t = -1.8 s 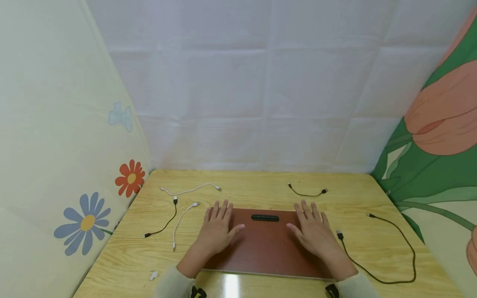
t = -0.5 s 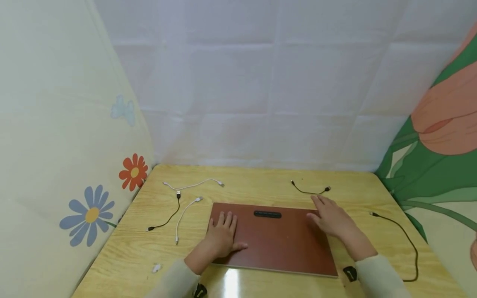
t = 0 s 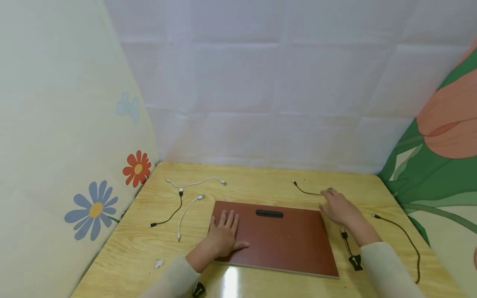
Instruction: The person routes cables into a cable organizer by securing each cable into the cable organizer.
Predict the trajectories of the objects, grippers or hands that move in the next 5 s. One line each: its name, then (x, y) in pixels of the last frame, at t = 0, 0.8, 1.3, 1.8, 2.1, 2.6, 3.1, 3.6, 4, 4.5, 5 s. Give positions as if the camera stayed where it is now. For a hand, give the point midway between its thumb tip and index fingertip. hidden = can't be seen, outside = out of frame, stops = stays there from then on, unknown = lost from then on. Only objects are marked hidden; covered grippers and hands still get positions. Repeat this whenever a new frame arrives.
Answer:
short black USB cable: (310, 193) (312, 193) (312, 193) (312, 194) (311, 193) (311, 196) (311, 186) (297, 187) (289, 193) (279, 200) (269, 207)
right hand: (324, 200) (331, 195) (334, 191) (331, 192) (329, 194) (331, 200) (325, 186) (308, 184) (301, 189) (290, 194) (278, 201)

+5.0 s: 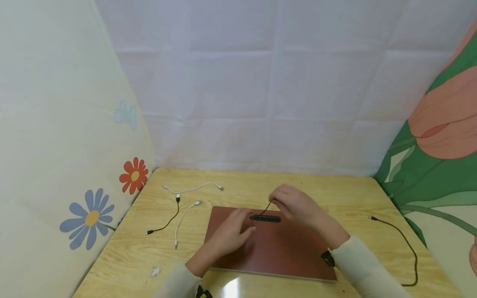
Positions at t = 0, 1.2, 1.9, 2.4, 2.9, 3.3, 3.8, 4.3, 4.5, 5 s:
short black USB cable: (265, 210) (256, 224) (257, 227) stops
left hand: (257, 222) (253, 244) (252, 251) stops
right hand: (274, 205) (268, 210) (263, 215) (260, 217) (258, 217) (260, 217) (259, 215) stops

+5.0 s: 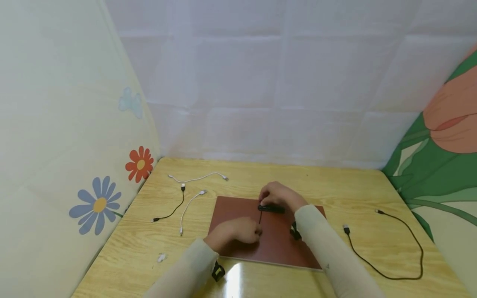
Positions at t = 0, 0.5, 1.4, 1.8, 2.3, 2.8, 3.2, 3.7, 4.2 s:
left hand: (259, 242) (260, 244) (255, 247) (243, 242) (203, 218) (183, 221) (179, 223) stops
right hand: (262, 204) (262, 203) (288, 218) (294, 228) (295, 233) (295, 233) unknown

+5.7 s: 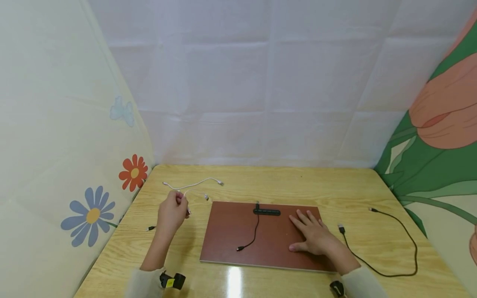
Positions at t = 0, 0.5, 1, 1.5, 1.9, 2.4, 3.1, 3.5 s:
short white USB cable: (189, 190) (205, 189) (224, 187) (241, 186) (247, 190) (252, 203) (257, 223) (258, 229)
left hand: (185, 200) (201, 196) (221, 194) (238, 194) (241, 200) (248, 219) (257, 241) (261, 250)

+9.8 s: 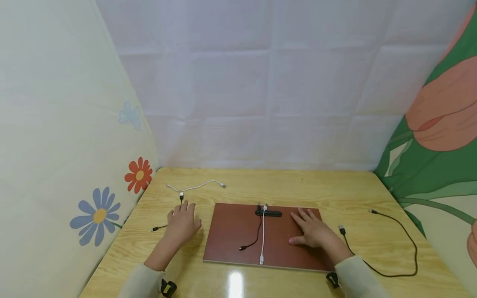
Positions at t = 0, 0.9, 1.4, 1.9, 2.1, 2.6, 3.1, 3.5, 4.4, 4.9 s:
short black USB cable: (181, 201) (181, 201) (181, 212) stops
left hand: (197, 215) (179, 216) (176, 219) (174, 220) (173, 219) (173, 221) (173, 222) (173, 220) (174, 219) (176, 214)

